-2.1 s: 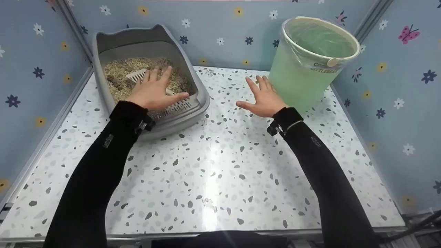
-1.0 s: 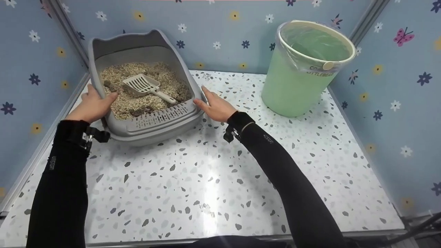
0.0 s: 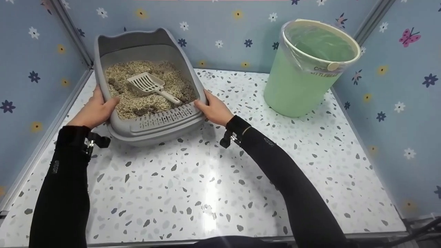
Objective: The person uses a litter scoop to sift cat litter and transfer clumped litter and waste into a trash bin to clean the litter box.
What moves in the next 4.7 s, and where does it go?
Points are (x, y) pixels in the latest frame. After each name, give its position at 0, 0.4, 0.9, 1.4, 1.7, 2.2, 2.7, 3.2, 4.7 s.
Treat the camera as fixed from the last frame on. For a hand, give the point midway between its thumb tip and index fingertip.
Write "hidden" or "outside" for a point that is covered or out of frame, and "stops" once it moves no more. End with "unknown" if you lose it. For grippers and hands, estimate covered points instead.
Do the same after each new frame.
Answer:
gray litter box: (148, 86) (162, 88) (178, 90) (182, 91) (183, 91) (186, 92) (192, 93) (195, 94) (195, 94)
left hand: (106, 84) (118, 83) (136, 83) (139, 83) (141, 84) (142, 85) (147, 89) (150, 90) (150, 81)
right hand: (194, 90) (204, 95) (219, 100) (222, 100) (223, 101) (226, 102) (233, 104) (237, 105) (215, 89)

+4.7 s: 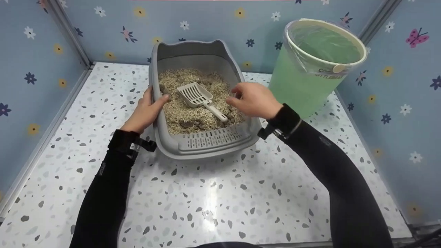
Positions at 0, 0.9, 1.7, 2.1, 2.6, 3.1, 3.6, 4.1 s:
white slotted litter scoop: (201, 99) (197, 97) (198, 97) (199, 97) (199, 97) (205, 91) (222, 111) (219, 113)
right hand: (223, 95) (212, 106) (214, 107) (212, 106) (213, 101) (219, 87) (234, 94) (233, 101)

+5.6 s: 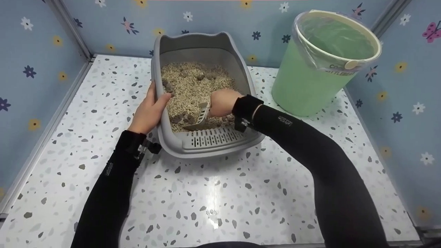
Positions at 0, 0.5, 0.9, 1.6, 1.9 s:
white slotted litter scoop: (200, 114) (187, 111) (188, 115) (192, 93) (206, 81)
bunch of dark litter clumps: (183, 118) (180, 114) (181, 117) (185, 90) (198, 76)
right hand: (209, 109) (200, 105) (202, 106) (208, 95) (219, 92)

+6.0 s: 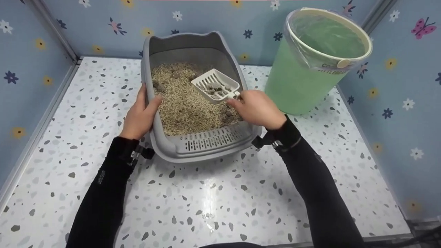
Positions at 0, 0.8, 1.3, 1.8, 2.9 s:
white slotted litter scoop: (218, 87) (219, 84) (220, 81) (230, 73) (319, 24)
bunch of dark litter clumps: (218, 90) (219, 87) (219, 85) (228, 76) (318, 25)

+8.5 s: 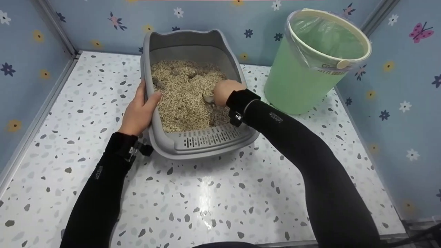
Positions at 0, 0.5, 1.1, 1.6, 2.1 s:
white slotted litter scoop: (210, 96) (207, 84) (204, 71) (204, 69) (202, 65)

